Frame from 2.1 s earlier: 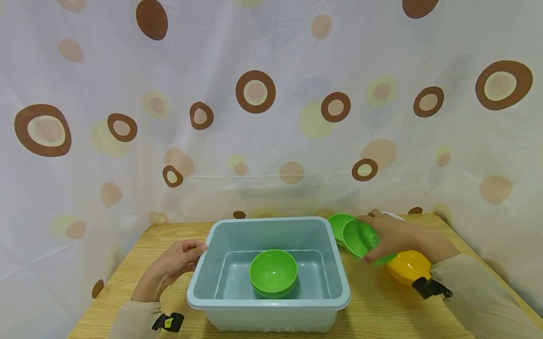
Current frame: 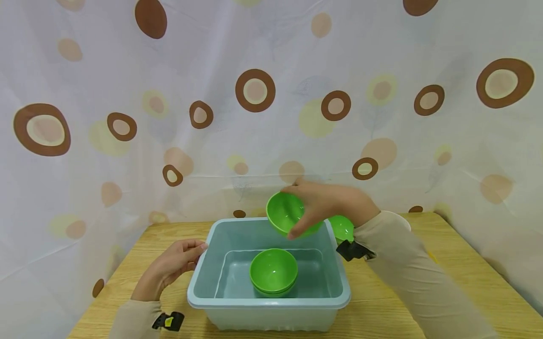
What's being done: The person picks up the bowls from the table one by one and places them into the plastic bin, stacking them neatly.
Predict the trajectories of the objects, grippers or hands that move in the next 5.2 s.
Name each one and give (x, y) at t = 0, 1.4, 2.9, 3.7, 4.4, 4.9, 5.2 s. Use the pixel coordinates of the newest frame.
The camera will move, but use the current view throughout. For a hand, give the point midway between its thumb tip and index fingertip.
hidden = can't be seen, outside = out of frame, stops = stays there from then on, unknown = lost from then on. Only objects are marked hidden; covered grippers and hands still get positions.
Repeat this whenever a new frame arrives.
green plastic bowl: (293, 214) (271, 249) (272, 268) stops
right hand: (290, 211) (266, 244) (265, 261) unknown

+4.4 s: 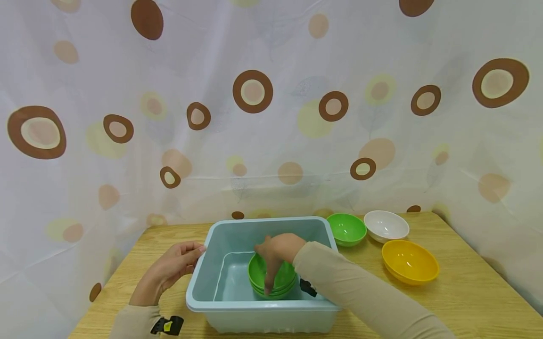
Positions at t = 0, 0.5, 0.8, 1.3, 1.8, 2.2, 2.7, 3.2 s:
right hand: (265, 266) (264, 262) (260, 258) (256, 247) (264, 229) (277, 216) (298, 207) (326, 210)

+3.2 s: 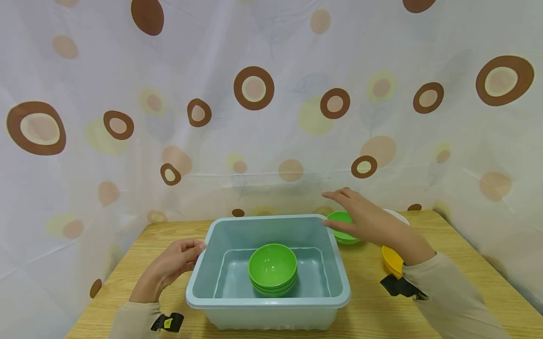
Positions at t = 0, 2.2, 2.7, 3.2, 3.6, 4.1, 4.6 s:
yellow plastic bowl: (394, 262) hidden hidden (410, 260) (407, 258) (398, 249) (390, 241)

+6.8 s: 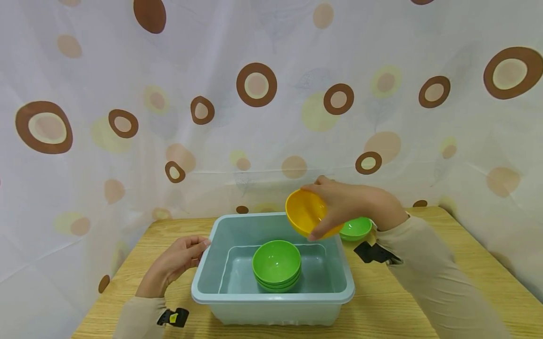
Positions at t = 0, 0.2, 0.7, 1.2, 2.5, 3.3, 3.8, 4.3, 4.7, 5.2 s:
yellow plastic bowl: (312, 214) (304, 216) (288, 224) (280, 230) (276, 244) (276, 255) (276, 259) stops
right hand: (310, 212) (301, 215) (285, 222) (277, 230) (273, 245) (274, 253) (275, 260) stops

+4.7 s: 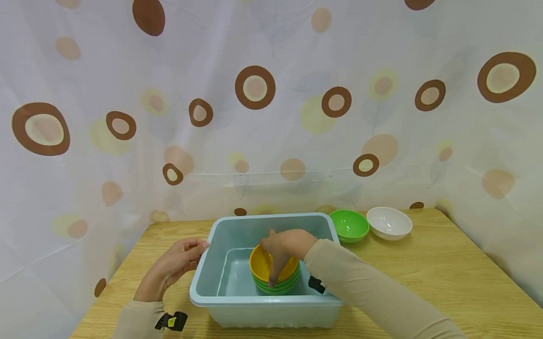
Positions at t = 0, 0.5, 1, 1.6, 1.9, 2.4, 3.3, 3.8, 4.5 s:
right hand: (272, 264) (272, 263) (269, 253) (276, 227) (293, 208) (320, 185) (338, 195) (342, 210) (344, 220)

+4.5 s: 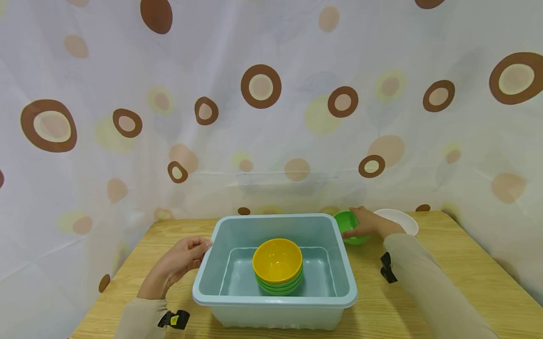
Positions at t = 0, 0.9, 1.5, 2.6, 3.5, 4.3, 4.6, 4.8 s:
green plastic bowl: (353, 228) (353, 228) (354, 228) (354, 223) (362, 216) (352, 206) (347, 204) (343, 203)
right hand: (349, 221) (349, 223) (350, 224) (353, 220) (360, 217) (350, 201) (345, 200) (340, 200)

